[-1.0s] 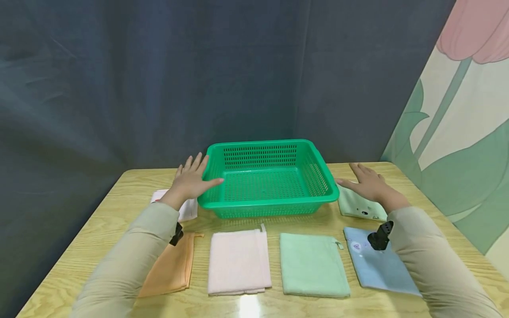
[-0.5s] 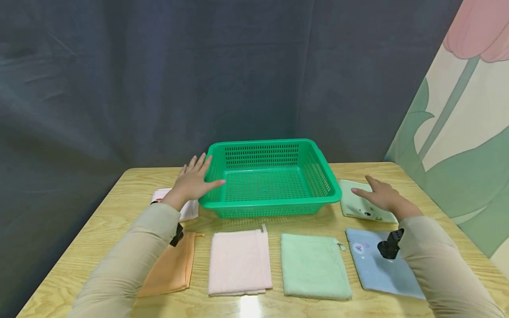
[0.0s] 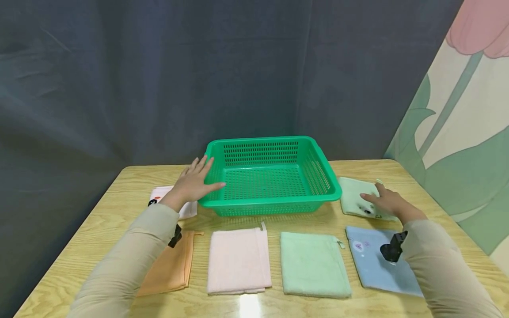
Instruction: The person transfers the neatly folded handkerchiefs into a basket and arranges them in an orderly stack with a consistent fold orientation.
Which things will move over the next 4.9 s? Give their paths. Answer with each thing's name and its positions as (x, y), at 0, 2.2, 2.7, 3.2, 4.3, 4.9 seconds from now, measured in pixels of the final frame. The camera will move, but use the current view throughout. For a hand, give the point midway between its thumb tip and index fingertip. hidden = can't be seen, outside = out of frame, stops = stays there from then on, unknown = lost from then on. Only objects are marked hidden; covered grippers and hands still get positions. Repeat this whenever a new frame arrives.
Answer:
light green handkerchief with panda print: (363, 198) hidden (366, 197) (366, 190) (365, 181) (367, 173)

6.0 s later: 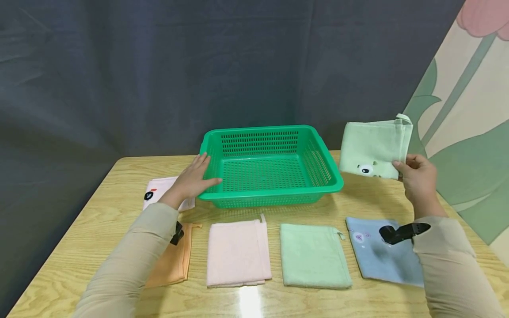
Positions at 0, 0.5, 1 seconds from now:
light green handkerchief with panda print: (375, 150) (376, 142) (367, 136)
right hand: (402, 160) (403, 153) (394, 148)

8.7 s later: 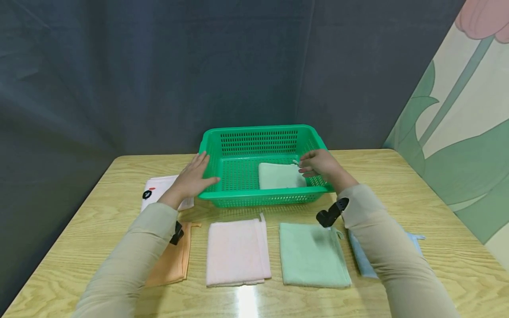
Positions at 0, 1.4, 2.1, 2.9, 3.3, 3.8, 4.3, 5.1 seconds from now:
right hand: (306, 160) (321, 158) (334, 163) (348, 177) (355, 184) (368, 192) (381, 203) (394, 216)

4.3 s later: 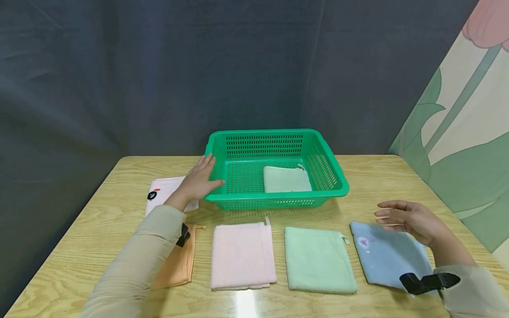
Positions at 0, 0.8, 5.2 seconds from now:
right hand: (388, 208) (400, 221) unknown

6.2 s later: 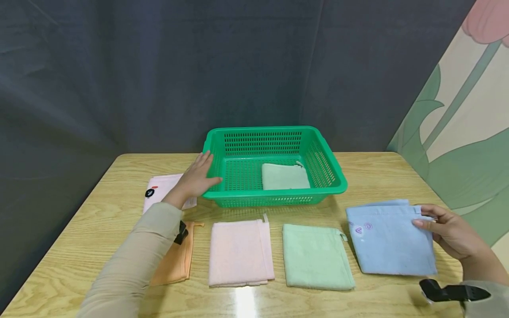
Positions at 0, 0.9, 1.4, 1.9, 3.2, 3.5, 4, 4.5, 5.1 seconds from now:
blue handkerchief with purple embroidery: (391, 238) (390, 232) (389, 228) (386, 225) (379, 210) (375, 205) (367, 198) (359, 188) (352, 178)
right hand: (418, 218) (419, 212) (419, 207) (418, 204) (414, 190) (410, 185) (402, 176) (395, 166) (389, 159)

